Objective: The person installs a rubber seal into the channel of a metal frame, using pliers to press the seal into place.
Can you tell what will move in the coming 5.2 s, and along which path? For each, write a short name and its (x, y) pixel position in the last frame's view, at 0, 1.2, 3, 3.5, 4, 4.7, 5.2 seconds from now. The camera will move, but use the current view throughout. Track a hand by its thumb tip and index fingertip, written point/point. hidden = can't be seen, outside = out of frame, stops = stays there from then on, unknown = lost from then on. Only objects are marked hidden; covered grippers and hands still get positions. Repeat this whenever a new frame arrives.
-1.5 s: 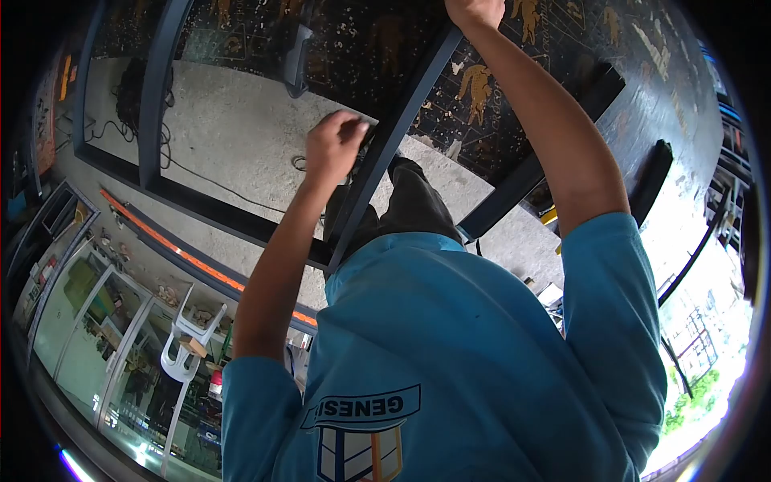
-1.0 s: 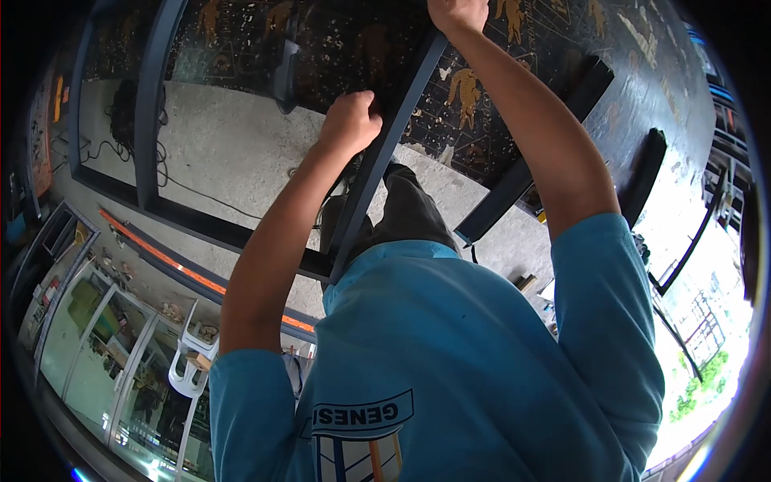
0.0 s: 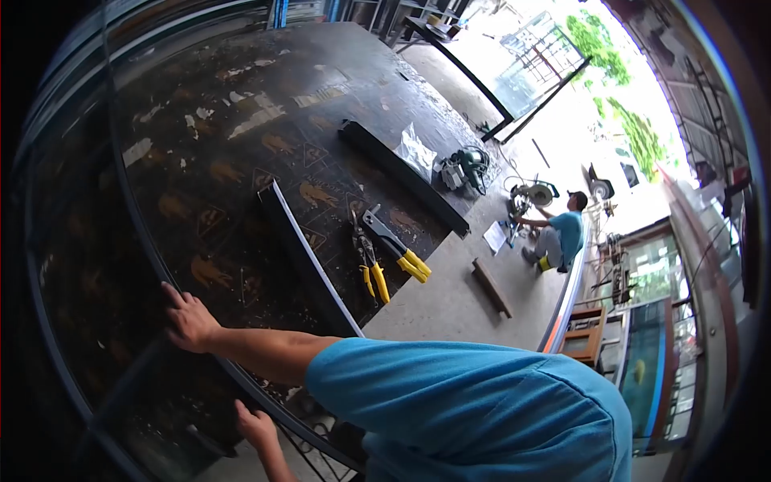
black rubber seal strip: (307, 448) (311, 463) (316, 473) (314, 473) (312, 472) (293, 459) (302, 464)
left hand: (253, 414)/(236, 400) (256, 410)/(252, 407) (266, 421)/(261, 418) unknown

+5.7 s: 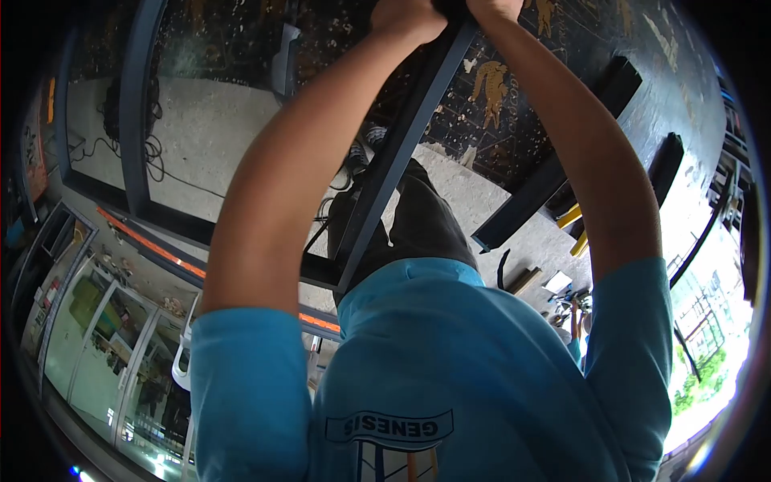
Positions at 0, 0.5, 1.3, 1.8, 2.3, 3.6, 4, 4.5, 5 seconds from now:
black rubber seal strip: (323, 214) (350, 173) (343, 217) (334, 218) hidden (315, 255) (310, 246) (309, 249) (314, 243)
left hand: (429, 16)/(419, 1) (361, 170)/(358, 168) (366, 154)/(365, 148) (364, 175)/(364, 170) (335, 214)/(324, 205) (299, 285)/(286, 279) (341, 213)/(340, 205) (340, 217)/(341, 210) (345, 202)/(344, 195)
right hand: outside outside outside outside (454, 227)/(444, 210) (349, 204)/(350, 195) (350, 198)/(352, 189) (353, 195)/(356, 188) (356, 184)/(361, 174)

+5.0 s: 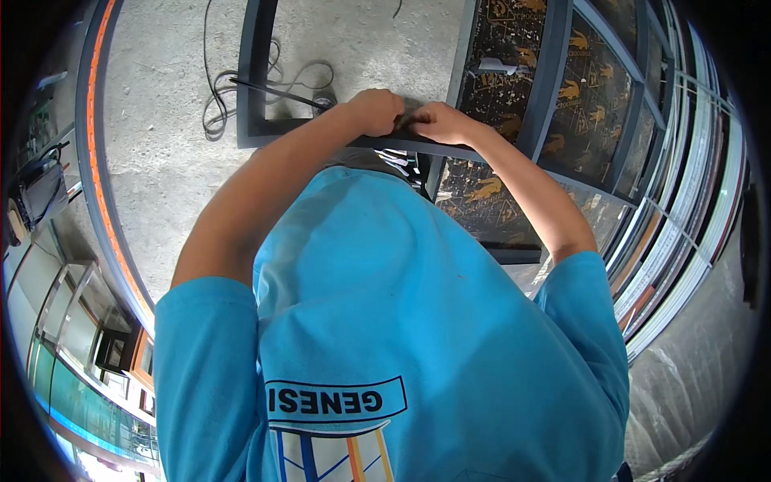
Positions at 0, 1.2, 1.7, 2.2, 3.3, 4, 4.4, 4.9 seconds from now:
black rubber seal strip: (308, 102) (292, 102) (276, 101) (281, 102) (259, 95) (242, 86) hidden hidden
left hand: (389, 124)/(388, 120) (366, 123)/(365, 117) (354, 123)/(353, 117) (350, 125)/(349, 119) (334, 120)/(335, 116) (320, 122)/(322, 114) (308, 121)/(310, 116) (299, 122)/(304, 116)
right hand: (413, 130)/(413, 129) (410, 129)/(405, 127) (383, 125)/(379, 125) (367, 125)/(362, 121) (354, 124)/(349, 125) (348, 124)/(346, 126) (346, 123)/(348, 124) (338, 122)/(332, 124)

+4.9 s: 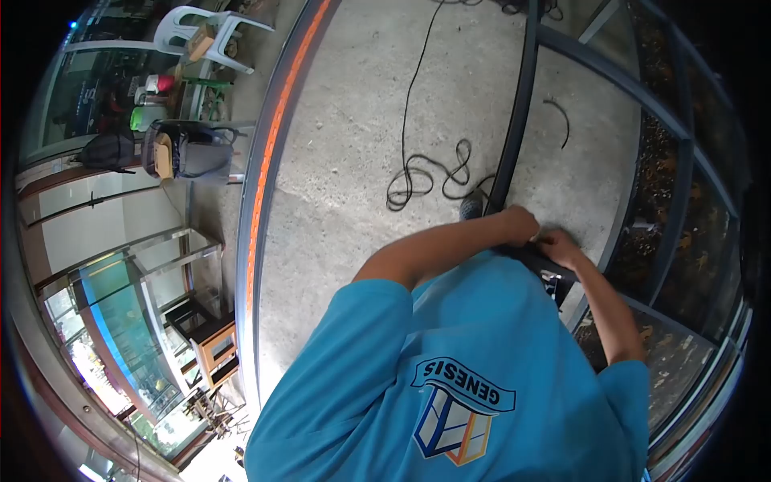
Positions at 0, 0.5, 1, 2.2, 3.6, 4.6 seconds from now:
black rubber seal strip: hidden hidden hidden (488, 200) (535, 245) (540, 215)
right hand: (539, 247)/(533, 247) (536, 243)/(529, 244) (536, 243)/(529, 244) (533, 247)/(530, 245) (552, 254)/(547, 251) (593, 271)/(591, 268)

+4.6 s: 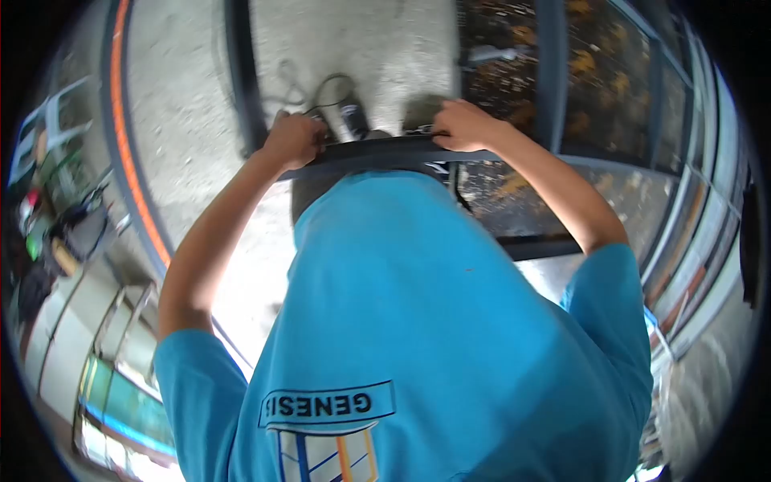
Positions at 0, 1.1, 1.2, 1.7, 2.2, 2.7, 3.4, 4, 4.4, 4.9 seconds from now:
black rubber seal strip: (316, 111) (207, 161) (200, 148) (206, 129) (209, 128) (217, 130) (228, 148) (236, 159) (311, 144) (308, 140)
left hand: (321, 145)/(317, 141) (185, 201)/(191, 206) (176, 188)/(181, 195) (180, 164)/(179, 178) (186, 160)/(185, 173) (194, 158)/(190, 171) (211, 166)/(208, 170) (223, 169)/(215, 169) (294, 159)/(295, 154) (291, 148)/(296, 143)
right hand: (431, 139)/(432, 135) (298, 156)/(300, 154) (295, 157)/(298, 155) (290, 155)/(295, 158) (283, 158)/(289, 159) (278, 159)/(285, 162) (289, 155)/(293, 155) (311, 153)/(309, 148) (316, 153)/(320, 148) (307, 155)/(314, 150)

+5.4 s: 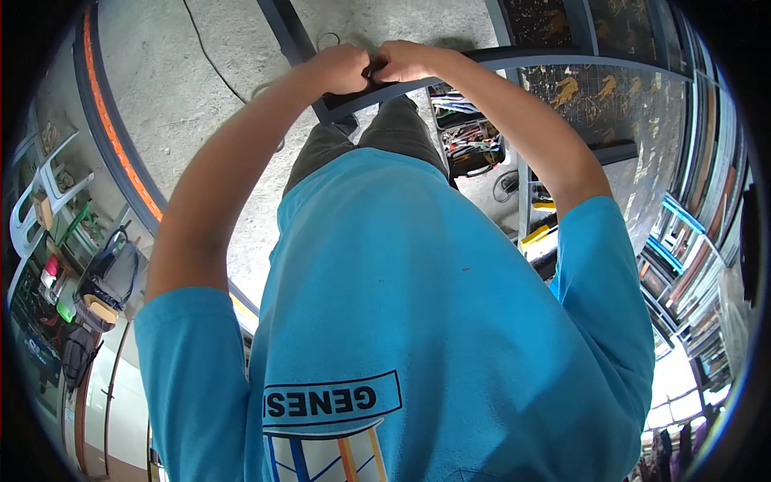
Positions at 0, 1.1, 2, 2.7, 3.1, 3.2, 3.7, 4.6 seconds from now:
black rubber seal strip: (371, 69) (370, 73) (380, 76) (396, 73) (387, 74) (385, 74) (369, 73) (342, 92)
left hand: (357, 80)/(353, 73) (361, 80)/(369, 75) (375, 77)/(373, 76) (384, 75)/(381, 71) (379, 74)/(380, 71) (374, 75)/(376, 71) (360, 78)/(366, 74) (329, 53)/(331, 43)
right hand: (378, 80)/(381, 75) (381, 81)/(380, 77) (393, 76)/(388, 79) (420, 70)/(411, 74) (397, 71)/(392, 73) (397, 71)/(392, 74) (378, 81)/(376, 81) (358, 88)/(358, 89)

